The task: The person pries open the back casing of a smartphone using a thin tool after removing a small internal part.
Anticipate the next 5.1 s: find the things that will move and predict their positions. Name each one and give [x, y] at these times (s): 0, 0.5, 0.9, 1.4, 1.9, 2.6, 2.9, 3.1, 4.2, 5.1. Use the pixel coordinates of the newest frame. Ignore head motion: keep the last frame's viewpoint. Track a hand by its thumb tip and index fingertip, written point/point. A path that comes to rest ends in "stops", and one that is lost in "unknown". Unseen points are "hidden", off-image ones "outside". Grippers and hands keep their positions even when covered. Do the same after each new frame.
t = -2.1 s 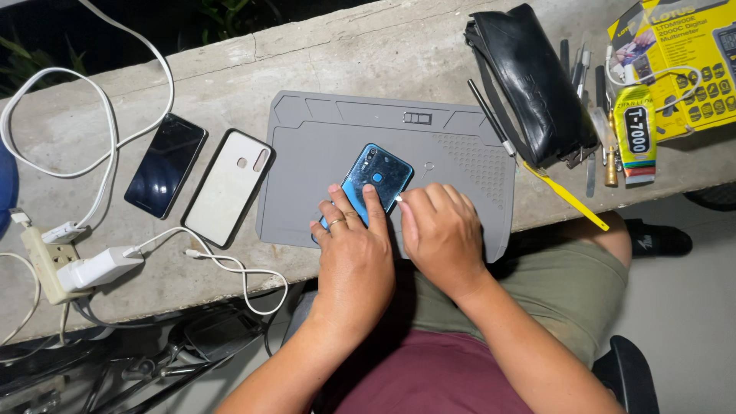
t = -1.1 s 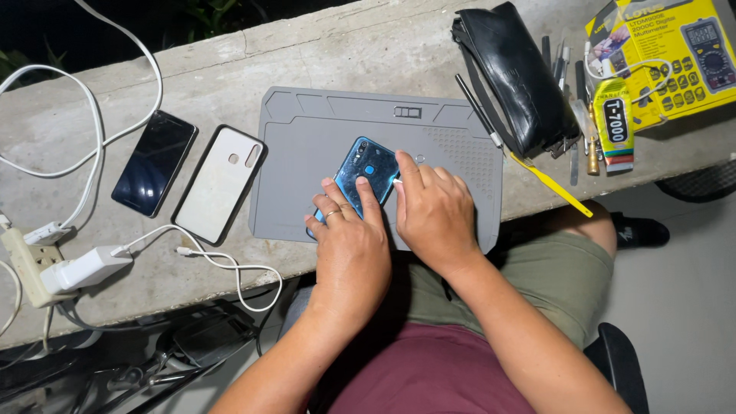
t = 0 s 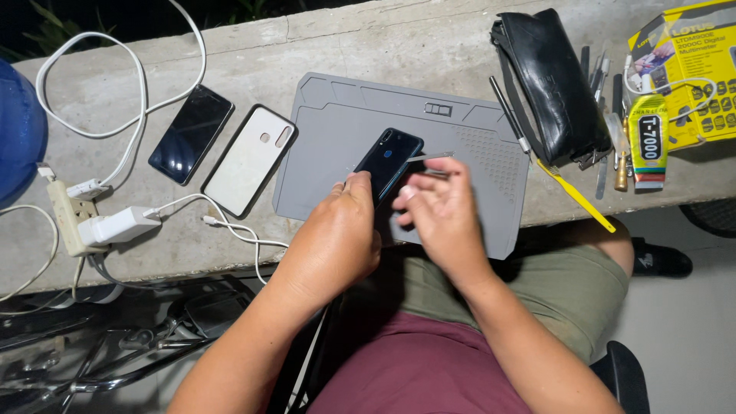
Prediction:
blue smartphone: [378, 173] [374, 169] [366, 168] [358, 169] [352, 172] [348, 168] [348, 169] [350, 171] [358, 173] [358, 173]
thin flat metal pry tool: [430, 156] [426, 146] [425, 144] [413, 135] [398, 126] [387, 115] [388, 116] [393, 122] [413, 139] [413, 145]
left hand: [359, 232]/[362, 183] [360, 220]/[355, 191] [353, 238]/[350, 188] [344, 226]/[344, 204] [334, 221]/[338, 207] [322, 217]/[329, 205] [320, 217]/[329, 206] [324, 219]/[331, 209] [344, 233]/[342, 210] [344, 231]/[339, 212]
right hand: [415, 187]/[438, 163] [365, 216]/[387, 147] [372, 213]/[385, 151] [363, 209]/[376, 158] [352, 208]/[368, 151] [346, 206]/[367, 147] [345, 206]/[366, 147] [348, 209]/[368, 150] [364, 220]/[366, 182] [369, 230]/[361, 200]

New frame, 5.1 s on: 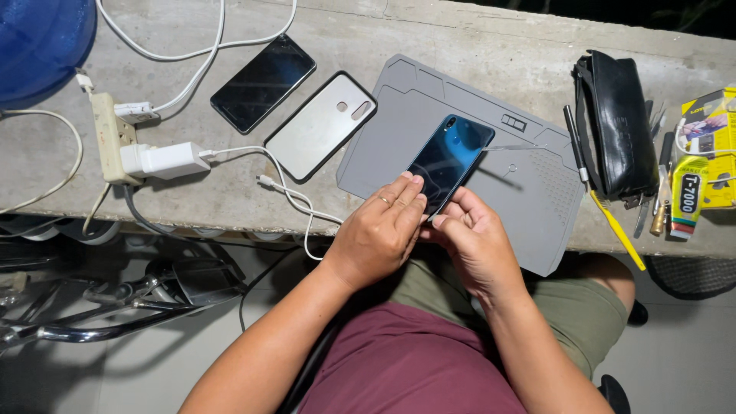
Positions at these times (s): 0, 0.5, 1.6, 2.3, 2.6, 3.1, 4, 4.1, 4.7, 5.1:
left hand: [427, 216]/[423, 197] [425, 213]/[423, 197] [415, 205]/[420, 190] [409, 209]/[417, 197] [408, 209]/[417, 196] [405, 207]/[415, 197] [411, 210]/[418, 199] [405, 206]/[414, 197] [400, 198]/[411, 193] [398, 197]/[410, 192]
right hand: [434, 222]/[428, 191] [430, 222]/[426, 188] [437, 212]/[430, 183] [425, 220]/[420, 191] [424, 220]/[420, 189] [425, 221]/[421, 201] [428, 224]/[420, 195] [429, 221]/[422, 196] [423, 213]/[419, 186] [421, 213]/[417, 190]

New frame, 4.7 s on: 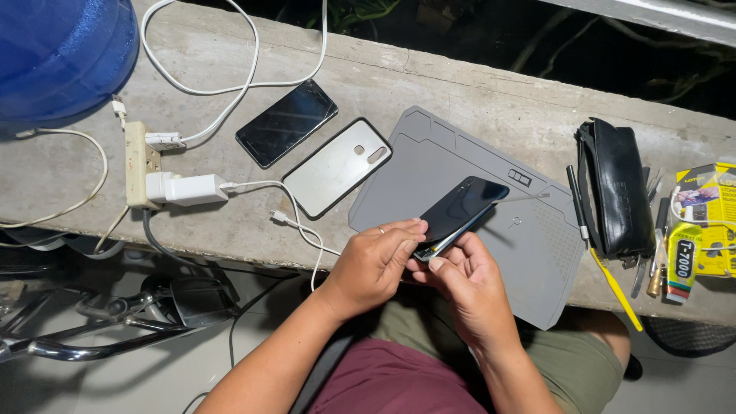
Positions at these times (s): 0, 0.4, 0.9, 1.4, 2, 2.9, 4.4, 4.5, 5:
blue smartphone: [458, 215] [458, 215] [459, 224] [458, 223] [460, 223] [460, 225] [494, 215] [476, 196] [483, 207]
thin flat metal pry tool: [522, 198] [523, 197] [528, 231] [528, 228] [527, 233] [525, 236] [555, 242] [564, 255] [569, 252]
left hand: [413, 245]/[423, 241] [411, 244]/[423, 240] [421, 262]/[429, 249] [419, 261]/[428, 249] [422, 268]/[431, 252] [426, 273]/[434, 256] [511, 253]/[478, 171] [506, 234]/[466, 154] [513, 239]/[464, 160]
right hand: [433, 260]/[430, 233] [431, 260]/[428, 236] [438, 274]/[432, 251] [440, 271]/[426, 250] [435, 277]/[427, 259] [452, 277]/[439, 262] [543, 231]/[531, 225] [560, 242]/[544, 237] [568, 241]/[539, 240]

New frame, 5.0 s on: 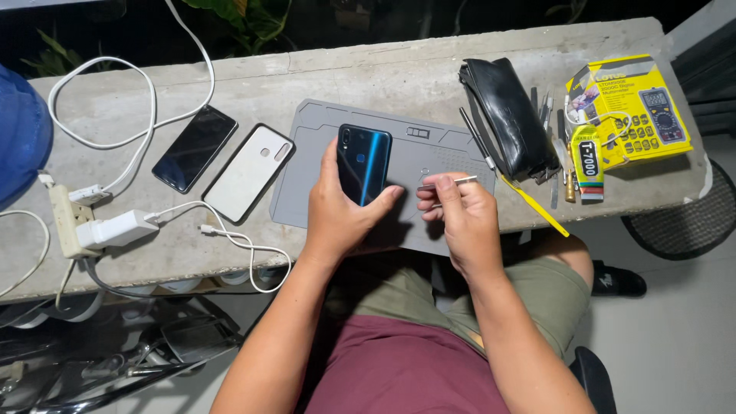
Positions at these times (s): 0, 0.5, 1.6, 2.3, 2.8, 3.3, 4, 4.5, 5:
blue smartphone: [362, 168] [359, 185] [379, 198] [381, 201] [385, 204] [384, 184] [374, 176] [364, 172] [351, 171]
thin flat metal pry tool: [451, 184] hidden hidden hidden hidden hidden [404, 178] stops
left hand: [395, 188]/[335, 133] [344, 164]/[354, 149] [374, 185]/[360, 159] [371, 182]/[366, 161] [372, 185]/[370, 162] [359, 180]/[369, 189] [348, 172]/[358, 183] [358, 191]/[367, 152] [361, 180]/[336, 144]
right hand: [444, 174]/[426, 183] [399, 169]/[395, 174] [406, 170]/[401, 195] [425, 167]/[412, 168] [409, 180]/[408, 182] [410, 171]/[400, 183] [389, 221]/[381, 208] [395, 210]/[379, 200] [381, 215]/[375, 206]

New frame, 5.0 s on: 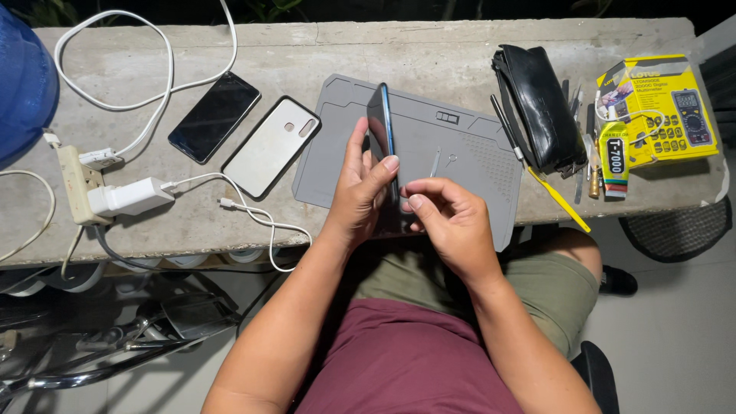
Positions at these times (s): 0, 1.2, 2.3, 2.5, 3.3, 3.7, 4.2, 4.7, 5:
blue smartphone: [384, 149] [412, 165] [416, 166] [415, 166] [416, 167] [416, 168] [423, 170] [410, 157] [409, 155]
left hand: [397, 159]/[366, 121] [400, 167]/[391, 123] [422, 216]/[403, 128] [422, 215]/[407, 126] [420, 215]/[404, 128] [419, 215]/[405, 130] [426, 214]/[409, 130] [423, 194]/[395, 127] [424, 192]/[393, 127]
right hand: [413, 197]/[407, 187] [409, 214]/[409, 190] [429, 190]/[442, 113] [429, 187]/[442, 114] [433, 186]/[446, 114] [444, 174]/[445, 120] [450, 166]/[444, 119] [432, 167]/[432, 137] [430, 162]/[429, 132]

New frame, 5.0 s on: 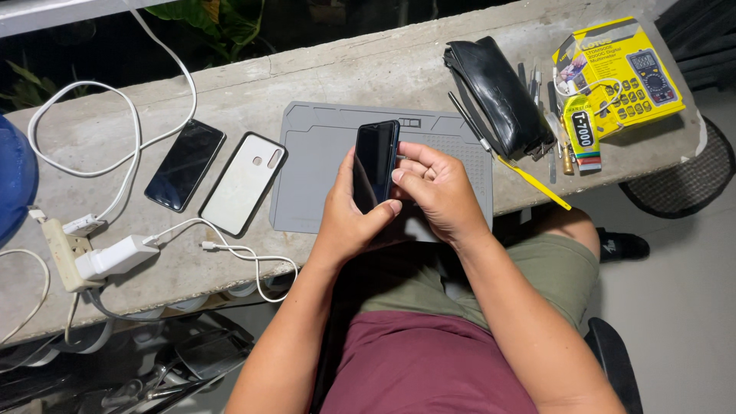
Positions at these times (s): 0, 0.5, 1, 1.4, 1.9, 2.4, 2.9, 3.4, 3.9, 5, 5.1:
blue smartphone: [375, 170] [378, 175] [381, 176] [380, 175] [389, 179] [392, 180] [387, 175] [386, 178] [374, 177] [365, 191] [365, 190]
left hand: [395, 205]/[356, 146] [398, 211]/[356, 145] [401, 217]/[358, 149] [403, 211]/[359, 146] [408, 216]/[365, 146] [411, 220]/[368, 150] [410, 213]/[359, 147] [412, 212]/[355, 148] [374, 190]/[339, 154] [364, 170]/[352, 165] [365, 171]/[352, 165]
right hand: [396, 174]/[392, 144] [396, 181]/[389, 152] [406, 174]/[400, 160] [406, 162]/[400, 159] [414, 166]/[412, 166] [414, 175]/[410, 167] [411, 174]/[406, 165] [414, 173]/[411, 173] [399, 189]/[394, 198] [409, 229]/[395, 213] [406, 230]/[394, 212]

